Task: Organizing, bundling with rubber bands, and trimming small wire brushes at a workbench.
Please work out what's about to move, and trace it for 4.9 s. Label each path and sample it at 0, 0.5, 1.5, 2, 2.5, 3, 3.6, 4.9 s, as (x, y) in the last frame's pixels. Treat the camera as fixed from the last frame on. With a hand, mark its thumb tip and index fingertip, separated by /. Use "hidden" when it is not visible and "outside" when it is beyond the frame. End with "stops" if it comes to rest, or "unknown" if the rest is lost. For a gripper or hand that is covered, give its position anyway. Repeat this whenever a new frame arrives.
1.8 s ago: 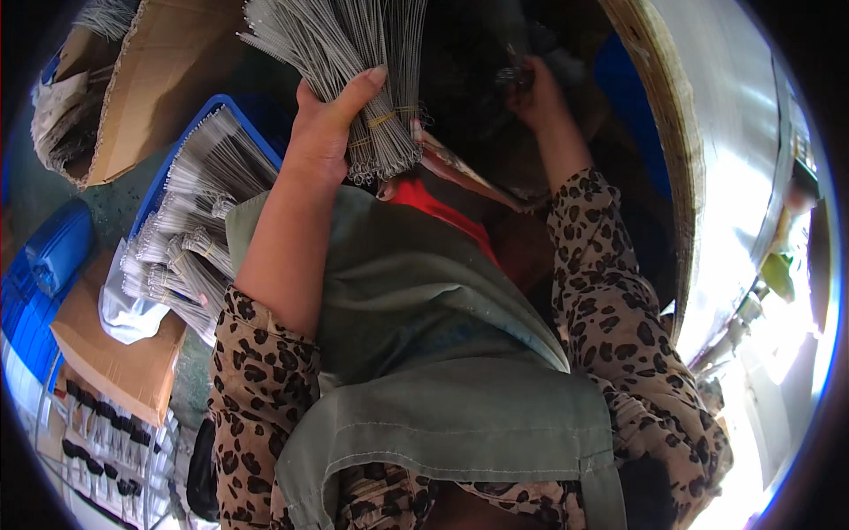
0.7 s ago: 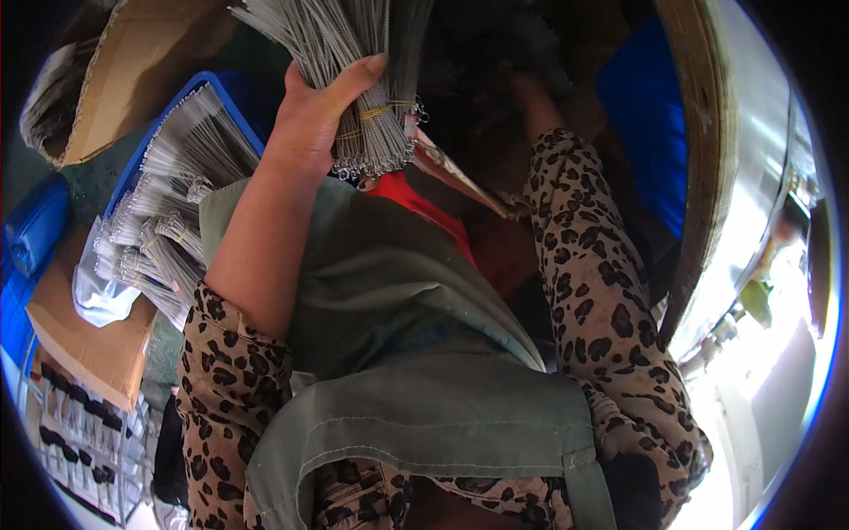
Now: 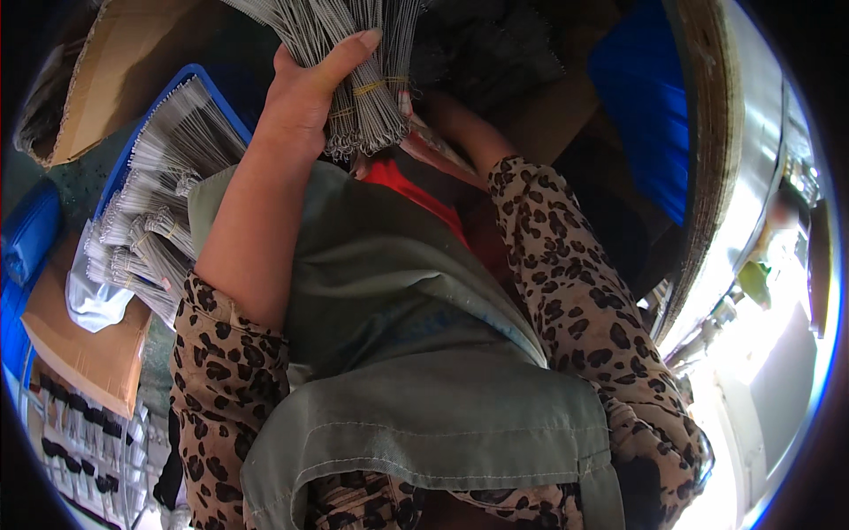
large bunch of wire brush bundles: (348, 46) (354, 48) (344, 40) (342, 25) (316, 17) (314, 21) (313, 20) (300, 6)
thick banded wire brush bundle: hidden hidden (520, 81) (455, 74) (376, 80) (381, 72) (380, 69) (351, 63)
left hand: (372, 41)/(324, 40) (377, 41)/(337, 39) (369, 40)/(331, 34) (366, 35)/(316, 33) (365, 35)/(308, 35) (365, 35)/(302, 38) (366, 38)/(304, 37) (356, 33)/(315, 25)
right hand: (401, 114)/(396, 100) (506, 90)/(497, 89) (521, 89)/(502, 85) (470, 103)/(428, 84) (387, 123)/(352, 111) (375, 217)/(360, 119) (385, 218)/(351, 136) (346, 182)/(381, 107)

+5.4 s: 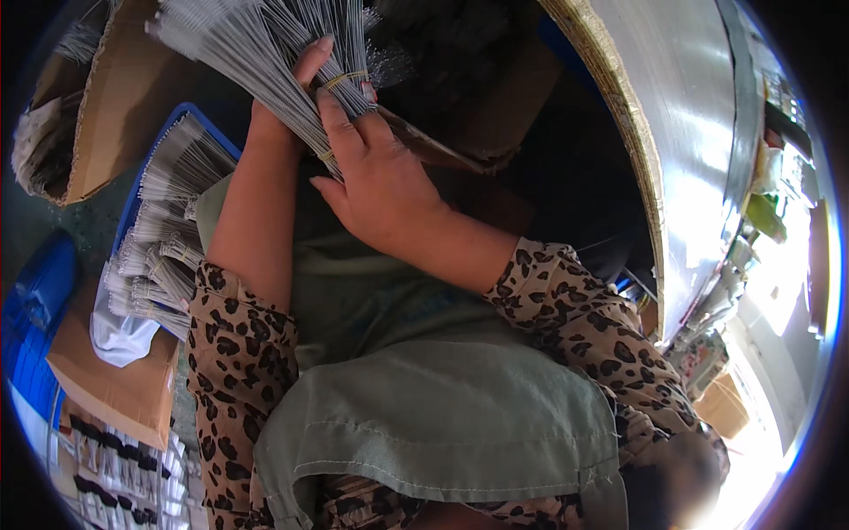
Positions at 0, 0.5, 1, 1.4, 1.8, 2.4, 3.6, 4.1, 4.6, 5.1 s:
large bunch of wire brush bundles: (325, 33) (339, 48) (347, 49) (338, 46) (342, 40) (337, 36) (262, 44) (319, 31) (308, 20) (321, 16)
thick banded wire brush bundle: (272, 82) (297, 91) (313, 88) (299, 100) (306, 93) (303, 80) (321, 54) (310, 56) (316, 46) (318, 44)
thin banded wire brush bundle: hidden hidden hidden hidden hidden (465, 37) (408, 76) (403, 109) (387, 122) (381, 122)
left hand: (330, 45)/(309, 34) (330, 41)/(322, 35) (346, 41)/(349, 43) (333, 51)/(344, 56) (338, 49)/(339, 50) (329, 45)/(322, 44) (344, 51)/(284, 66) (340, 48)/(279, 52) (331, 45)/(274, 55) unknown
right hand: (324, 185)/(336, 96) (337, 186)/(355, 92) (482, 59)/(477, 65) (464, 76)/(462, 73) (477, 74)/(470, 70) (479, 52)/(446, 31) (433, 127)/(393, 100) (432, 173)/(392, 137) (424, 198)/(385, 158) (418, 203)/(370, 157)

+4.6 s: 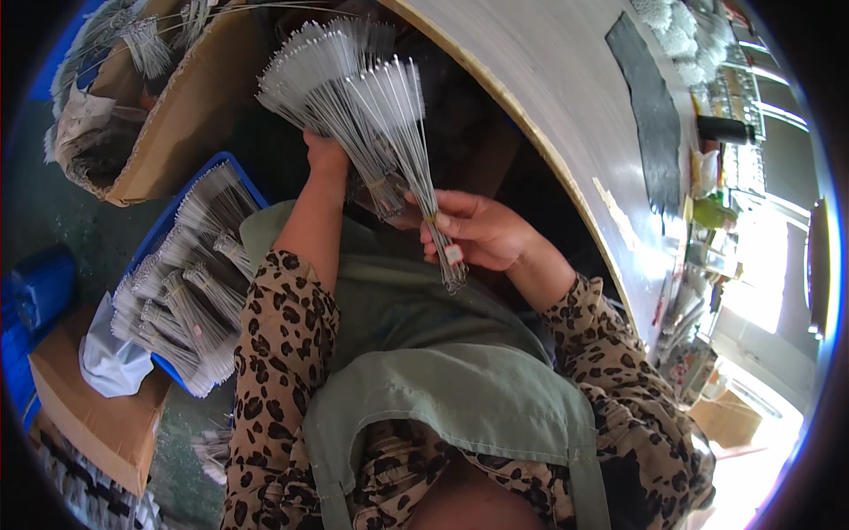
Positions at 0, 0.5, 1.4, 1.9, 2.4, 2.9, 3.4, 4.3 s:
large bunch of wire brush bundles: (338, 99) (349, 98) (368, 96) (366, 110) (358, 126) (365, 126) (378, 124) (376, 118)
thick banded wire brush bundle: (342, 122) (344, 121) (347, 119) (332, 142) (367, 151) (375, 148) (357, 148) (341, 144)
thin banded wire brush bundle: (415, 170) (416, 166) (702, 159) (632, 143) stops
right hand: (441, 216)/(411, 196) (441, 210)/(406, 190) (702, 179)/(693, 156) (453, 172)/(452, 163) (435, 157)/(436, 150) (500, 134)/(492, 139) (488, 112)/(482, 112) (426, 145)/(415, 150)

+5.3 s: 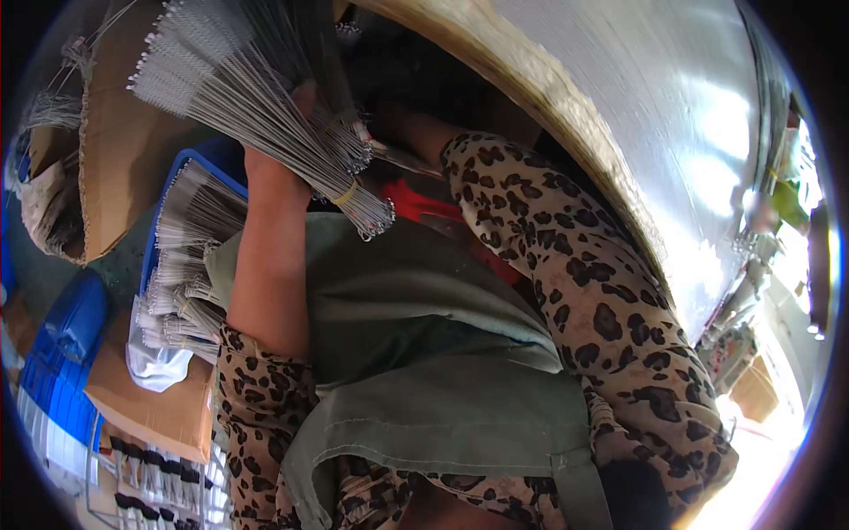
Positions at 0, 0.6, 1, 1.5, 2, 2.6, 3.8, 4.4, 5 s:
large bunch of wire brush bundles: (305, 73) (316, 67) (322, 70) (330, 84) (327, 84) (317, 69) (313, 82) (294, 92) (301, 89)
thick banded wire brush bundle: (265, 126) (279, 119) (285, 120) (303, 121) (304, 125) (285, 121) (339, 105) (315, 121) (331, 110)
small wire brush bundle: hidden hidden hidden hidden hidden hidden (444, 31) (538, 6) hidden
left hand: (298, 90)/(294, 81) (318, 81)/(302, 73) (321, 79)/(295, 67) (324, 80)/(298, 77) (319, 88)/(299, 82) (318, 94)/(292, 91) (333, 92)/(281, 90) (323, 87)/(257, 115) (320, 93)/(264, 101)
right hand: (383, 71)/(370, 84) (431, 51)/(410, 69) (498, 38)/(463, 57) (497, 56)/(500, 57) (482, 52)/(491, 59) (394, 79)/(395, 85) (425, 46)/(409, 50) outside (456, 75)/(469, 74)

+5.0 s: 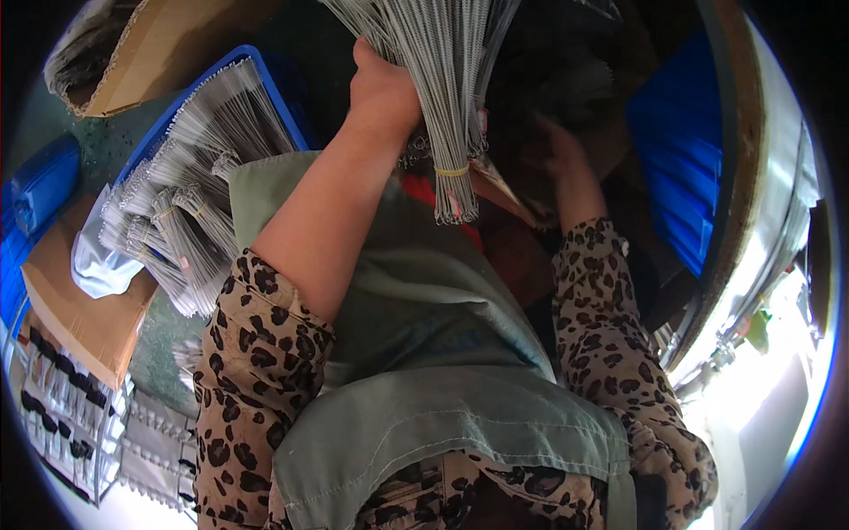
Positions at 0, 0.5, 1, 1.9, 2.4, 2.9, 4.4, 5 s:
large bunch of wire brush bundles: (424, 46) (420, 39) (398, 39) (430, 45) (437, 31) (444, 26) (408, 31) (417, 29)
thick banded wire brush bundle: (440, 82) (451, 80) (435, 81) (438, 85) (380, 57) (402, 54) (451, 84) (526, 97)
clear plastic bag: hidden (591, 6) outside (665, 48) hidden hidden hidden hidden
left hand: (450, 62)/(371, 36) (446, 60)/(362, 41) (445, 67)/(355, 54) (446, 57)/(395, 40) (450, 47)/(429, 35) (447, 40)/(422, 27) (433, 54)/(360, 28) (458, 48)/(371, 33)
right hand: (538, 108)/(543, 113) (584, 13)/(599, 18) (622, 16)/(613, 11) (679, 83)/(674, 76) (553, 107)/(547, 98) (407, 193)/(469, 138) (460, 197)/(463, 152) (485, 169)/(504, 144)

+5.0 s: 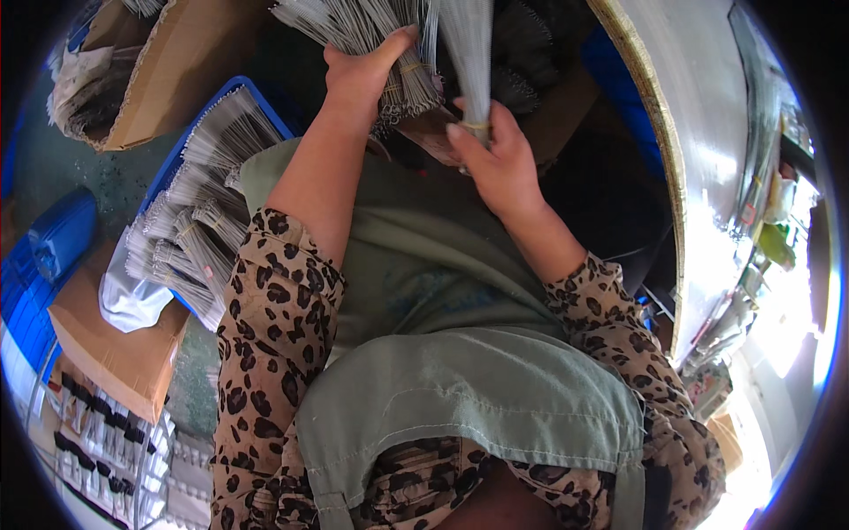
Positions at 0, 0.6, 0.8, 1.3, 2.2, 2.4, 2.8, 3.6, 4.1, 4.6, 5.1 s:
large bunch of wire brush bundles: (374, 33) (369, 19) (353, 16) (358, 27) (354, 29) (353, 29) (352, 28) (354, 35) (348, 30) (344, 31) (351, 29)
banded wire brush bundle: hidden (415, 14) (417, 15) (464, 19) (482, 33) (476, 35) (453, 31) (492, 43) (506, 39) (550, 59) hidden
banded wire brush bundle: hidden hidden hidden (420, 23) (422, 29) (417, 30) (410, 29) (449, 44) (465, 42) hidden hidden
banded wire brush bundle: hidden hidden hidden hidden hidden hidden hidden (409, 24) (412, 24) (409, 23) (444, 24)
left hand: (408, 38)/(340, 46) (412, 40)/(342, 47) (408, 35)/(340, 46) (412, 46)/(342, 49) (399, 53)/(347, 46) (399, 51)/(344, 47) (398, 49)/(352, 43) (373, 56)/(395, 59) stops
right hand: (452, 128)/(466, 105) (413, 84)/(451, 51) (397, 84)/(433, 52) (463, 72)/(438, 55) (447, 63)/(436, 48) (441, 63)/(434, 47) (411, 71)/(420, 66) (464, 77)/(446, 68) (483, 80)/(455, 64) (519, 88)/(525, 80) (419, 78)/(433, 61)

